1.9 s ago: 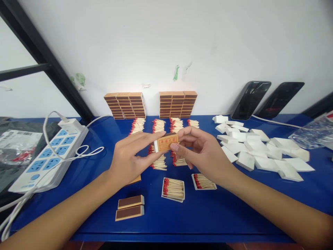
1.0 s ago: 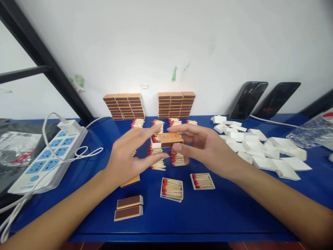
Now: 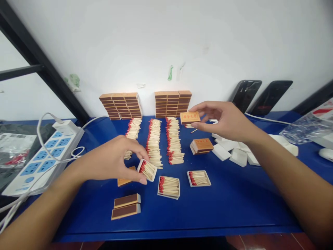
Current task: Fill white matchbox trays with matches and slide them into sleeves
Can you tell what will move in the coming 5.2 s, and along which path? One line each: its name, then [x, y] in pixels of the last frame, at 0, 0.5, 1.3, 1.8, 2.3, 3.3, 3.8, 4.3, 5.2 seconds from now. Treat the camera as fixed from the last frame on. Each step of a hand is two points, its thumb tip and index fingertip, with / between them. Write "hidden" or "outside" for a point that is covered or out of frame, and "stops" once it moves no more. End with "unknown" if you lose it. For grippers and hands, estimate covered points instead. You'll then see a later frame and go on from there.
orange matchbox sleeve: [190, 117] [201, 131] [201, 137] stops
white tray of matches: [147, 170] [147, 181] [146, 186] stops
orange matchbox sleeve: [125, 179] [125, 179] [125, 179] [127, 175] [157, 142] [162, 140] [169, 138] [174, 134] [173, 136]
white tray of matches: hidden hidden hidden hidden hidden [150, 145] [154, 139] [155, 136] [148, 141]
left hand: [147, 184]/[149, 167] [146, 192]/[150, 178] [129, 160]/[126, 158] [119, 185]/[119, 173] [153, 151]/[155, 138] [161, 151]/[158, 130] [158, 148]/[156, 134] [156, 148]/[153, 133] [146, 149]/[145, 137]
right hand: [192, 126]/[190, 115] [202, 135]/[200, 129] [193, 130]/[196, 132] [194, 119]/[199, 122] [163, 147]/[167, 138] [167, 142]/[170, 132] [168, 148]/[164, 131] [173, 146]/[169, 128] [172, 144]/[169, 130]

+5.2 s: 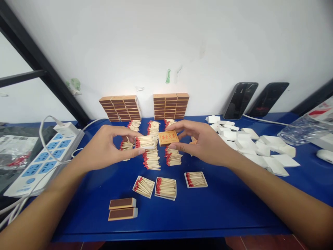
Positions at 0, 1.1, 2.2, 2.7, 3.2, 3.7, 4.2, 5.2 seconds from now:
orange matchbox sleeve: [168, 138] [200, 142] [198, 107] [198, 112] [195, 110] [193, 109] stops
white tray of matches: [145, 143] [126, 171] [124, 173] stops
pair of orange matchbox sleeves: [194, 141] [198, 148] [196, 113] [196, 117] [194, 115] [192, 115] [191, 115] [189, 114]
left hand: [143, 151]/[143, 139] [120, 178]/[122, 171] [119, 183]/[119, 171] [118, 185]/[119, 170] stops
right hand: [168, 146]/[166, 132] [199, 154]/[192, 144] [197, 119]/[198, 114] [197, 122]/[199, 113] [190, 119]/[200, 118] [188, 118]/[197, 118] [187, 118]/[196, 118] [185, 115]/[199, 115]

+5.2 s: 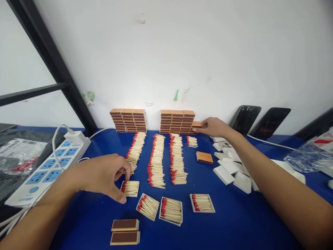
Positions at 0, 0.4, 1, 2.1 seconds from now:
orange matchbox sleeve: [204, 158] [204, 158] [204, 158] [176, 148]
left hand: [122, 202]/[123, 185] [123, 201]/[123, 185] [123, 201]/[123, 187] [159, 167]/[158, 158]
right hand: [191, 130]/[205, 132] [192, 130]/[202, 133] [210, 161]/[206, 148] [182, 154]/[174, 146]

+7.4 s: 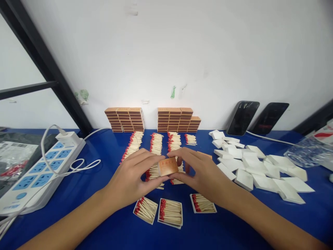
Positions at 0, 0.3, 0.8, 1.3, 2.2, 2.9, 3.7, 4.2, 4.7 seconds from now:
orange matchbox sleeve: [168, 166] [165, 162] [171, 156] [170, 155] [196, 133] [197, 161] [199, 166] hidden hidden
white tray of matches: hidden [154, 165] [156, 159] [156, 158] [146, 203] [144, 205] stops
orange matchbox sleeve: [206, 156] [206, 156] [206, 156] [206, 156] [206, 156] [206, 156] [166, 163] [165, 162] [166, 165]
left hand: [168, 175]/[170, 157] [165, 171]/[166, 155] [160, 161]/[159, 154] [159, 164]/[159, 151] [138, 214]/[152, 197] [154, 181]/[152, 178] [164, 173]/[164, 153] [165, 172]/[164, 155] [162, 173]/[165, 152]
right hand: [170, 174]/[168, 156] [167, 171]/[170, 166] [174, 160]/[178, 160] [175, 163]/[178, 150] [196, 139]/[197, 129] [206, 169]/[199, 148] [172, 172]/[172, 157] [168, 169]/[171, 164] [170, 164]/[168, 165]

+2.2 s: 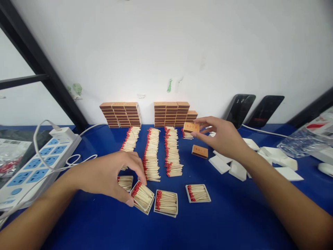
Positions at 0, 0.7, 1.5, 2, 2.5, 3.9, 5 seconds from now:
orange matchbox sleeve: [191, 127] [193, 155] [193, 159] hidden hidden [193, 157] [194, 112]
orange matchbox sleeve: [200, 151] [200, 151] [161, 156] [159, 156] [160, 158] [195, 151] [196, 108]
white matchbox tray: hidden hidden hidden [147, 159] [149, 157] [157, 153] [154, 153]
left hand: [134, 206]/[147, 190] [149, 175]/[148, 172] [160, 166]/[160, 147] [160, 166]/[159, 149] [158, 166]/[160, 145] [159, 162]/[155, 147] [156, 160]/[154, 147]
right hand: [192, 133]/[192, 123] [201, 162]/[195, 142] [167, 165]/[167, 150] [163, 162]/[166, 157] [165, 157]/[163, 159] [196, 161]/[201, 155] [193, 114]/[202, 107]

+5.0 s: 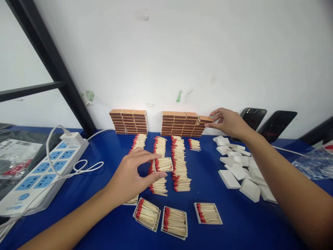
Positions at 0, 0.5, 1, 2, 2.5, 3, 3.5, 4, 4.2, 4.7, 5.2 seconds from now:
white matchbox tray: [164, 165] [164, 164] [164, 163] [164, 163] [168, 171] [200, 150] [198, 152] [197, 148] [198, 145] [197, 146] [207, 139]
bunch of red-tipped matches: [164, 164] [164, 164] [164, 163] [164, 163] [168, 170] [200, 149] [198, 151] [196, 146] [196, 147] [196, 151] [196, 151]
left hand: [166, 173]/[164, 158] [166, 173]/[163, 158] [165, 173]/[163, 158] [164, 172]/[161, 157] [171, 183]/[167, 162] [166, 174]/[166, 161] [165, 172]/[166, 161] [163, 169]/[166, 161] stops
right hand: [202, 125]/[211, 118] [200, 124]/[207, 117] [200, 124]/[206, 118] [199, 119]/[209, 113] [169, 182]/[165, 166] [200, 154]/[199, 149] [198, 155]/[195, 151] [198, 149]/[194, 147] [198, 145]/[196, 145] [197, 148]/[197, 143] [204, 143]/[204, 138]

